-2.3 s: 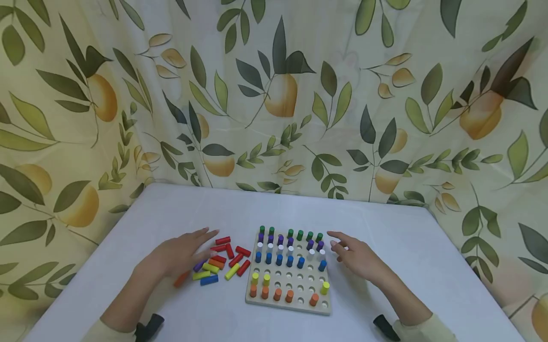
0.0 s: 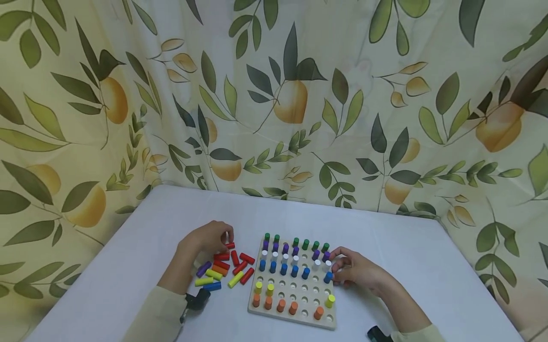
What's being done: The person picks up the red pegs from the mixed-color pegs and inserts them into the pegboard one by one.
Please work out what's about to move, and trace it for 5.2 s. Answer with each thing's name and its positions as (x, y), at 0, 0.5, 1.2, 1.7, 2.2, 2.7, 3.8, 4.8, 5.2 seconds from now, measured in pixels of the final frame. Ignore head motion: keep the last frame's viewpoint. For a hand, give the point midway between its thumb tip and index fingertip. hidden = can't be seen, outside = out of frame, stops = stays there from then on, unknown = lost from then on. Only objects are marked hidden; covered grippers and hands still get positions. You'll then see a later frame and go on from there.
red peg: (230, 246) (230, 247) (230, 245) (230, 232) (232, 227) (238, 225) (270, 237) (289, 257) (292, 262)
left hand: (239, 248) (240, 249) (243, 249) (244, 240) (244, 231) (250, 229) (281, 241) (299, 261) (303, 265)

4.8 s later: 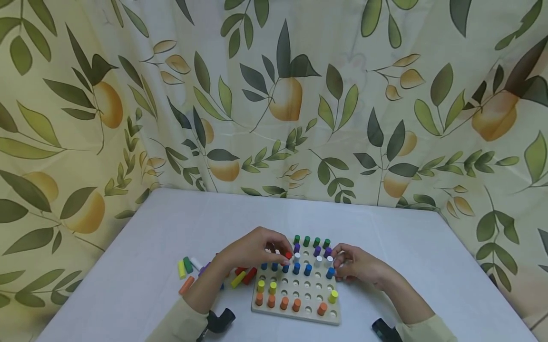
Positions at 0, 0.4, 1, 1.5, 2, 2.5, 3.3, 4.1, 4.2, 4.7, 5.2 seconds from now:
red peg: (289, 255) (292, 259) (303, 264) (310, 264) (315, 263) (328, 273) (332, 278) stops
left hand: (300, 258) (304, 262) (316, 265) (322, 265) (328, 264) (340, 274) (344, 280) stops

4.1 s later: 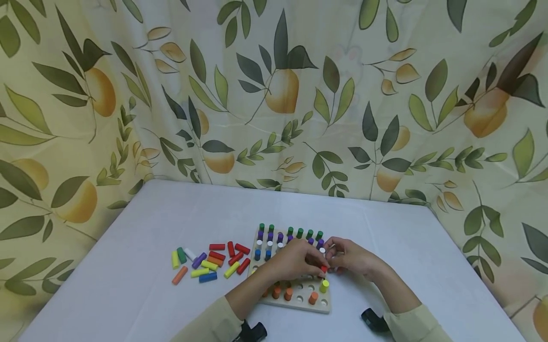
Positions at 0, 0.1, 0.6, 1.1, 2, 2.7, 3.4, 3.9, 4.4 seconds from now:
left hand: (335, 270) (335, 271) (337, 274) (335, 274) (335, 276) (336, 276) (334, 271) (333, 269) (320, 265)

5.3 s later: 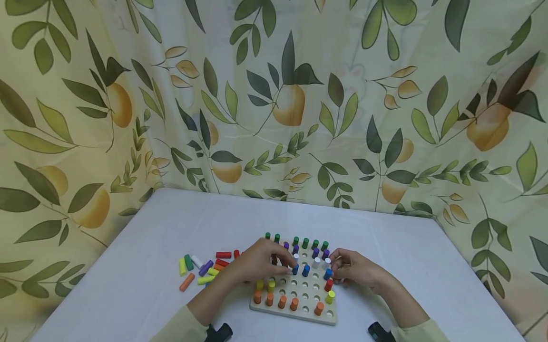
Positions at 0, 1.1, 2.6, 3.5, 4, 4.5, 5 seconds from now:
red peg: (223, 255) hidden (226, 254) (226, 248) (225, 244) stops
left hand: (303, 269) (266, 250) (239, 255) (238, 250) (237, 246) stops

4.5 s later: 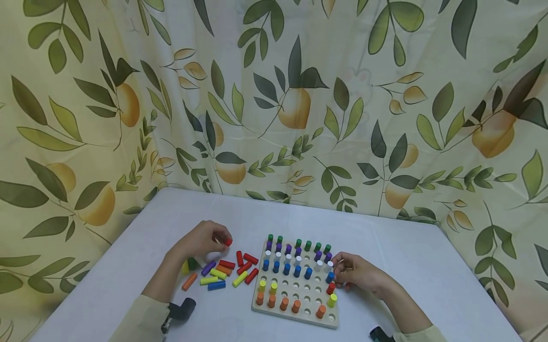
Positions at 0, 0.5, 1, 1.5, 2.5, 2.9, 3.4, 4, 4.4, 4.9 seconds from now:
red peg: (228, 242) (229, 241) (233, 240) (240, 238) (250, 244) (257, 245) (265, 247) (275, 249) (282, 250) (285, 253)
left hand: (240, 245) (241, 244) (246, 243) (253, 243) (264, 246) (270, 248) (277, 249) (286, 252) (294, 253) (297, 255)

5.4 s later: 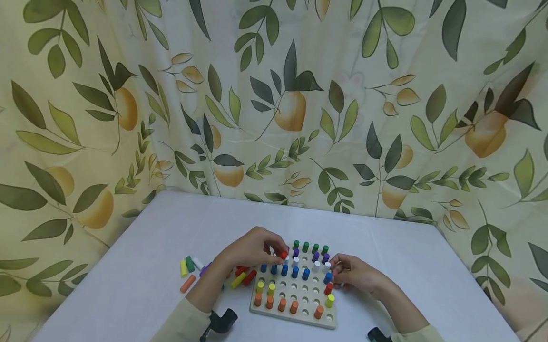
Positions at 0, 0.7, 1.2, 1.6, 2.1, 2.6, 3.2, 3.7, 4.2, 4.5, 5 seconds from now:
red peg: (283, 255) (284, 255) (287, 255) (291, 254) (296, 257) (303, 258) (309, 264) (313, 268) (314, 271) (317, 273) (319, 275)
left hand: (295, 258) (296, 258) (299, 259) (303, 258) (307, 261) (313, 262) (320, 267) (323, 270) (325, 274) (328, 276) (331, 278)

